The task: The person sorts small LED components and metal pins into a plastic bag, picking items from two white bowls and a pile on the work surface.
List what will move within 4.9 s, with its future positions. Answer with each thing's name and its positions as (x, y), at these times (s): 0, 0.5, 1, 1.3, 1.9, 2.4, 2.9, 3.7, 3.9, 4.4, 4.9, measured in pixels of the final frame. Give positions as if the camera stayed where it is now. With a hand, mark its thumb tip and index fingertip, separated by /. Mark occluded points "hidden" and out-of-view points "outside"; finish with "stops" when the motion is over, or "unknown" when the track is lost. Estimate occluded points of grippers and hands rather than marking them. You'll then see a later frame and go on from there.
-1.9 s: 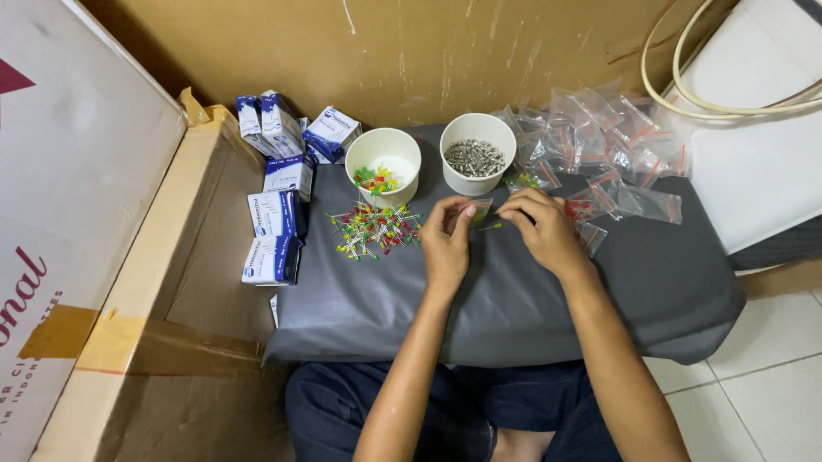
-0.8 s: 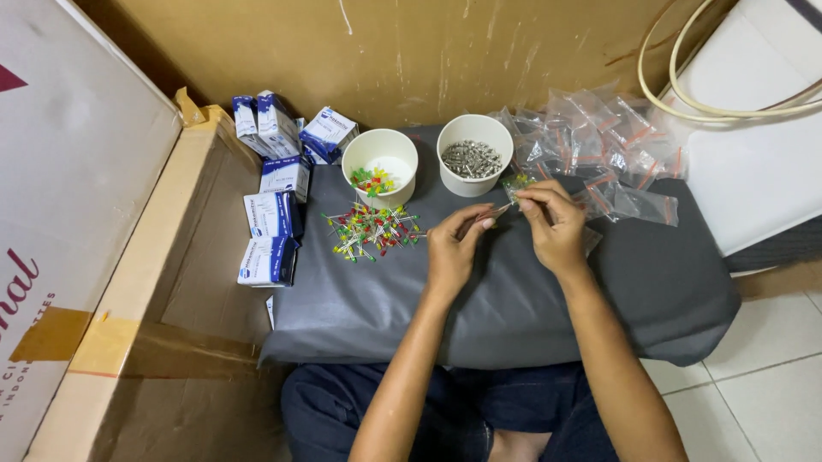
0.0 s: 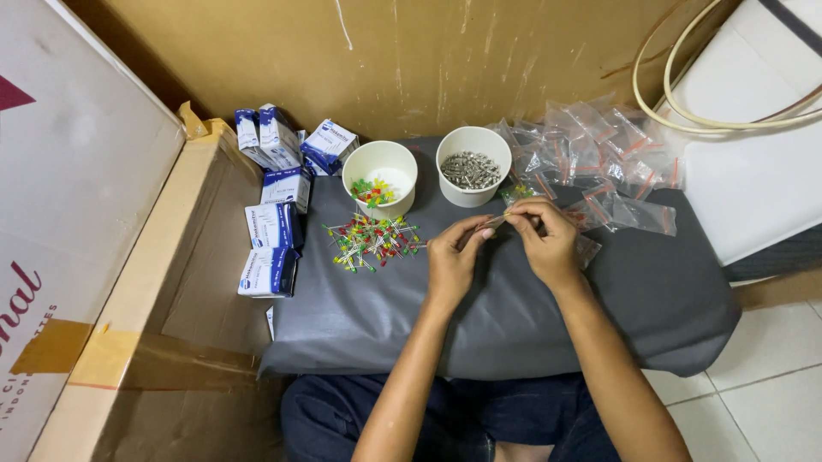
small clear zip bag of green and yellow LEDs: (488, 227) (491, 229) (477, 222) (466, 224) (492, 223) (493, 224) (492, 227) stops
yellow LED: (488, 238) (488, 238) (488, 238) (486, 243) (516, 213) (517, 213) (513, 215) (496, 223) (493, 222) hidden hidden
left hand: (492, 233)/(491, 222) (495, 234)/(491, 223) (479, 221)/(477, 211) (465, 217)/(460, 211) (492, 231)/(489, 218) (492, 231)/(490, 218) (491, 230)/(492, 219) (493, 231)/(492, 220) (489, 230)/(489, 218) (480, 228)/(479, 211) (484, 228)/(488, 222)
right hand: (506, 213)/(509, 212) (501, 214)/(500, 216) (503, 220)/(506, 204) (493, 243)/(491, 241) (515, 212)/(520, 207) (515, 211)/(522, 207) (522, 205)/(519, 204) (500, 217)/(496, 217) (499, 219)/(492, 215) (505, 218)/(506, 216) (500, 222)/(502, 219)

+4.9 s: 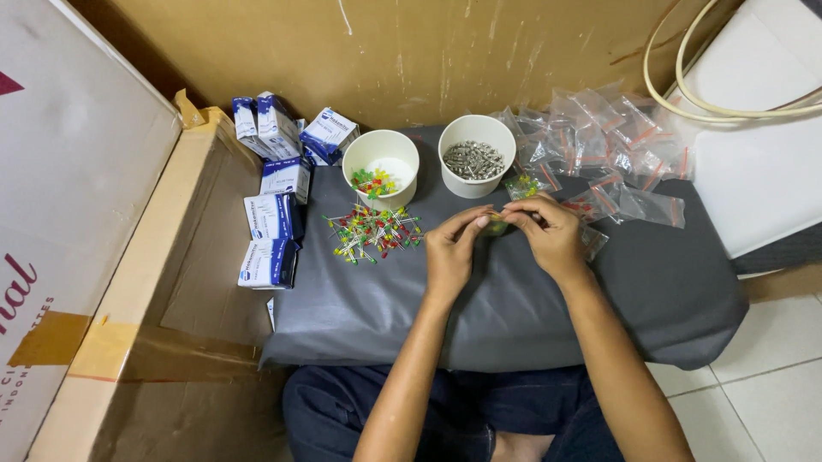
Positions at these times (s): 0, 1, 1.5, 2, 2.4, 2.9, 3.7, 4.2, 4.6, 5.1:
small clear zip bag of green and yellow LEDs: (495, 223) (495, 218) (493, 221) (494, 220) (489, 222) (495, 224) (559, 207) (566, 202) (561, 189) (557, 187)
left hand: (488, 219)/(491, 212) (485, 217)/(488, 211) (494, 221)/(490, 215) (492, 219)/(492, 216) (483, 216)/(472, 194) (493, 220)/(473, 193) (554, 223)/(540, 183) (558, 216)/(567, 198) (555, 217)/(559, 200) (550, 212)/(557, 194)
right hand: (503, 213)/(506, 210) (504, 208)/(507, 206) (501, 209)/(503, 210) (501, 212)/(501, 215) (495, 215)/(496, 212) (499, 213)/(500, 216) (568, 216)/(585, 177) (567, 198)/(574, 196) (563, 204)/(567, 187) (571, 201)/(571, 181)

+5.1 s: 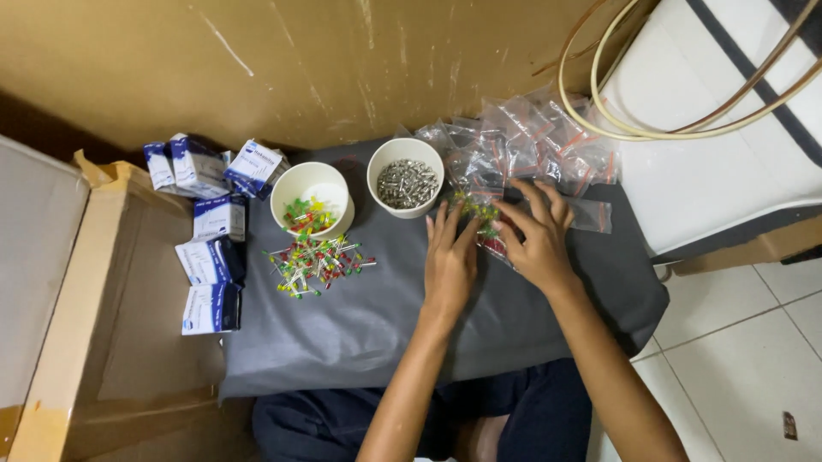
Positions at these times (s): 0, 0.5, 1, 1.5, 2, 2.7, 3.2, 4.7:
left hand: (475, 236)/(479, 218) (404, 271)/(405, 254) (327, 297)/(310, 279) (315, 288)/(299, 270) (322, 293)/(302, 275) (311, 291)/(307, 283) (313, 295)/(308, 288) (330, 301)/(312, 290)
right hand: (494, 222)/(492, 203) (472, 236)/(473, 220) (360, 272)/(350, 251) (337, 265)/(326, 264) (347, 272)/(343, 263) (343, 264)/(341, 261) (364, 269)/(353, 253) (349, 272)/(347, 266)

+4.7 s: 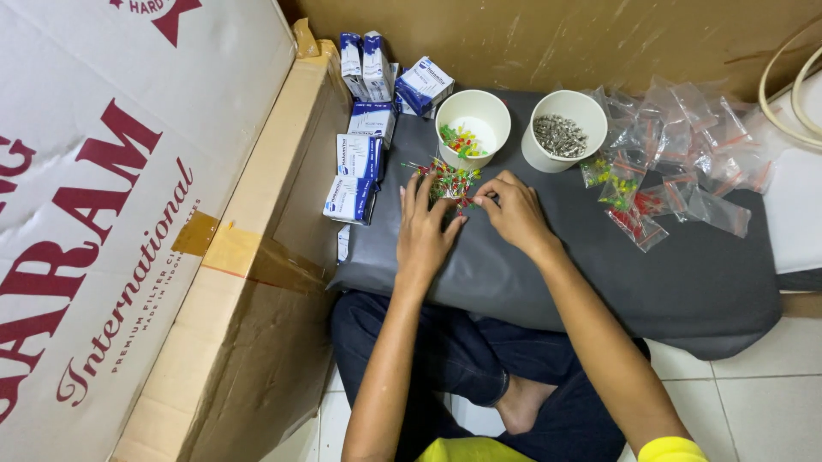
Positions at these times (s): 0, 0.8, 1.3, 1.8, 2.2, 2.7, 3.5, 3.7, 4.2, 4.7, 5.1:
red LED: hidden (467, 197) (471, 195) (473, 190) (489, 199) (527, 216) (542, 204) (546, 202) (544, 211) stops
left hand: (465, 220)/(453, 205) (459, 204)/(455, 200) (457, 209)/(455, 204) (453, 207)/(451, 201) (480, 210)/(473, 196) (515, 220)/(514, 216) (536, 236)/(521, 213) (529, 226)/(526, 216) (547, 222)/(540, 214) stops
right hand: (480, 202)/(480, 196) (470, 194)/(475, 192) (477, 191)/(480, 189) (484, 189)/(484, 188) (495, 198)/(495, 198) (540, 211)/(537, 210) (555, 215)/(551, 198) (548, 219)/(545, 213) (553, 219)/(550, 206) (550, 221)/(550, 215) (556, 220)/(560, 217)

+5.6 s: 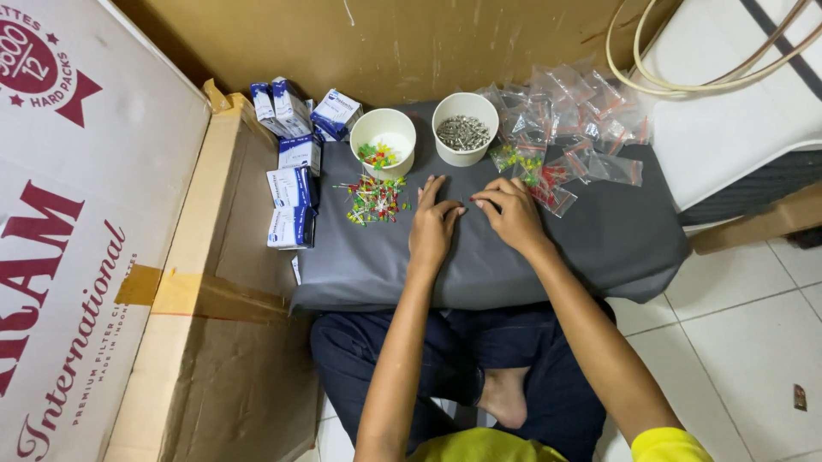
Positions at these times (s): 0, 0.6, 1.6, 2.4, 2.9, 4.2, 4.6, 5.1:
left hand: (465, 210)/(463, 206) (464, 210)/(465, 203) (398, 209)/(393, 200) (385, 208)/(384, 200) (391, 210)/(388, 204) (386, 213)/(384, 205) (389, 214)/(384, 204) (396, 213)/(394, 207)
right hand: (479, 204)/(476, 199) (480, 204)/(472, 196) (420, 210)/(411, 199) (405, 211)/(400, 204) (405, 208)/(400, 202) (404, 212)/(409, 207) (412, 206)/(413, 203) (416, 210)/(415, 206)

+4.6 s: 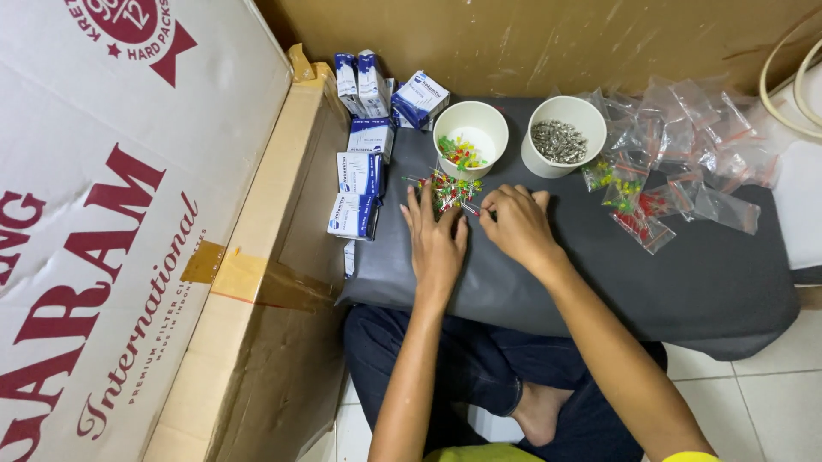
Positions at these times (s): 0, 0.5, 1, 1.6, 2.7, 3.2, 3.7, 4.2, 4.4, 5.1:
red LED: (473, 208) (481, 212) (495, 207) (564, 217) (553, 223) stops
left hand: (463, 221)/(460, 210) (472, 222)/(470, 215) (476, 222)/(480, 218) (547, 231)/(551, 225) (548, 227)/(546, 220) (546, 232)/(544, 224) (502, 237)/(505, 228) (448, 234)/(445, 224) (444, 232)/(442, 225) (436, 228)/(436, 222)
right hand: (486, 215)/(487, 211) (490, 220)/(490, 216) (505, 219)/(503, 209) (573, 228)/(575, 221) (566, 229)/(562, 222) (566, 232)/(563, 222) (536, 237)/(535, 225) (461, 236)/(462, 226) (454, 230)/(456, 223) (455, 224)/(457, 218)

